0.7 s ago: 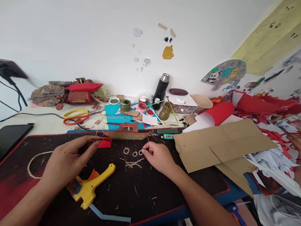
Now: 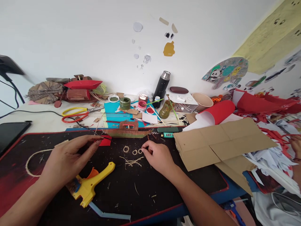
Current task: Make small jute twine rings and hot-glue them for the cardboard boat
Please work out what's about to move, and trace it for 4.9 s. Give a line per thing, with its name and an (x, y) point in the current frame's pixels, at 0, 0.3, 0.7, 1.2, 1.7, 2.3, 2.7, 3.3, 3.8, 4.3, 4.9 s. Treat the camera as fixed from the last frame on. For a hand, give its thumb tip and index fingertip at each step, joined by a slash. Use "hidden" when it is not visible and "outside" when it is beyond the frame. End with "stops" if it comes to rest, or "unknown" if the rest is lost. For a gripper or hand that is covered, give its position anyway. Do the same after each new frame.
small jute twine ring: (140, 151) (140, 151) (141, 151) (143, 149) (143, 149) (148, 151) (148, 153) stops
left hand: (97, 140)/(102, 140) (96, 140)/(101, 139) (95, 142)/(100, 140) (96, 143)/(101, 140) (97, 142)/(102, 141) (136, 151)/(136, 153) (138, 149)/(136, 150) (136, 150)/(135, 149) (127, 146)/(127, 146) (123, 145)/(121, 148) (123, 145)/(123, 147)

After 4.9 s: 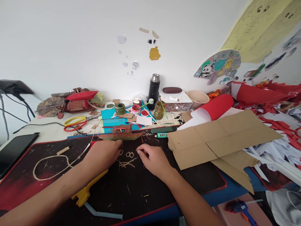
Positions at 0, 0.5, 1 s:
small jute twine ring: (120, 152) (132, 149) (134, 149)
left hand: (118, 148)/(118, 150) (131, 146)/(128, 149) (132, 147)/(130, 148)

